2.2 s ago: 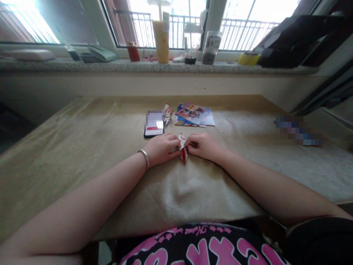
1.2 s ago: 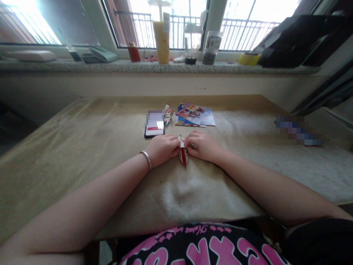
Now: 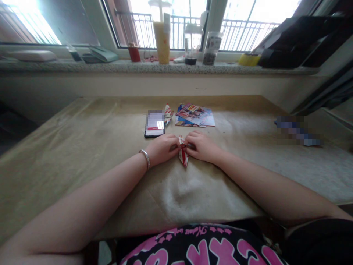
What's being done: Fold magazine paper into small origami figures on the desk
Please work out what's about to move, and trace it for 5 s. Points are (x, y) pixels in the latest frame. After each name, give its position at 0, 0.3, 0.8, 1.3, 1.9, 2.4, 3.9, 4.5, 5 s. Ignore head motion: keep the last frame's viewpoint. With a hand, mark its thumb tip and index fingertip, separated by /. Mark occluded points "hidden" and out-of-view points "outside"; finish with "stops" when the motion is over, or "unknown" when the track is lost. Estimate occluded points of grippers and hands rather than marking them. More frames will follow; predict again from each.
right hand: (185, 148)/(186, 148) (184, 146)/(187, 148) (184, 148)/(185, 148) (185, 148)/(184, 149) (184, 149)/(184, 147) (185, 144)/(189, 148) (191, 141)/(189, 140) (187, 145)/(186, 143) (186, 148)/(187, 149)

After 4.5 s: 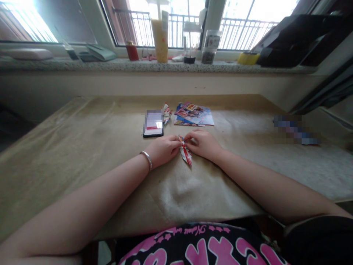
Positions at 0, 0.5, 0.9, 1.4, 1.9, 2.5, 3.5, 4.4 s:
right hand: (186, 144)/(185, 142) (185, 147)/(185, 148) (187, 148)/(186, 149) (185, 148)/(187, 150) (187, 147)/(188, 150) (188, 146)/(188, 150) (185, 151)/(182, 146) (186, 147)/(184, 147)

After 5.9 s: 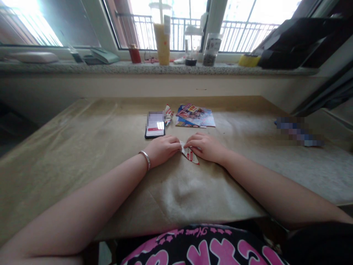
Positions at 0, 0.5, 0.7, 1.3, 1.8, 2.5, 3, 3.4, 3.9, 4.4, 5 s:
red and white folded paper: (189, 153) (184, 153) (184, 150) (182, 149) (184, 146) (184, 144) stops

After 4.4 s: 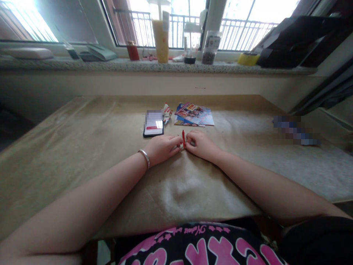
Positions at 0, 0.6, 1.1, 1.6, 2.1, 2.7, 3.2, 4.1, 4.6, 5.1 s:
red and white folded paper: (184, 141) (182, 142) (182, 142) (182, 141) (182, 141) (183, 141) (183, 142) (183, 148) stops
left hand: (180, 149)/(180, 146) (182, 148)/(183, 149) (180, 148)/(183, 149) (178, 150)/(184, 150) (177, 151)/(184, 150) (174, 150)/(184, 150) (173, 150)/(184, 152) (177, 149)/(183, 148) (180, 149)/(182, 148) (180, 146)/(181, 145)
right hand: (187, 144)/(190, 146) (186, 143)/(189, 144) (185, 145)/(187, 146) (187, 148)/(186, 148) (189, 148)/(186, 149) (191, 149)/(188, 151) (195, 148)/(189, 151) (188, 148)/(185, 146) (186, 151)/(186, 148) (188, 146)/(187, 147)

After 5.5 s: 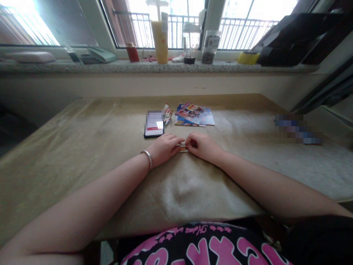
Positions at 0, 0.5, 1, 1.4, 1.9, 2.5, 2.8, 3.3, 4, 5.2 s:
left hand: (180, 146)/(184, 142) (181, 147)/(181, 147) (181, 149)/(180, 149) (180, 149)/(178, 152) (179, 147)/(177, 151) (179, 147)/(176, 151) (182, 147)/(179, 148) (180, 146)/(180, 146) (181, 150)/(183, 153) (182, 148)/(183, 149)

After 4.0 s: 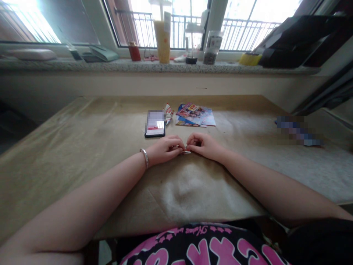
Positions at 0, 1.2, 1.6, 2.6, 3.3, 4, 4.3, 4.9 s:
red and white folded paper: (186, 149) (185, 148) (185, 150) (185, 148) (184, 146) (184, 143) (182, 143) (180, 140)
left hand: (182, 150)/(184, 153) (183, 148)/(184, 149) (181, 150)/(183, 152) (183, 149)/(181, 149) (183, 148)/(179, 148) (183, 144)/(179, 146) (181, 140)/(180, 139) (182, 144)/(183, 144)

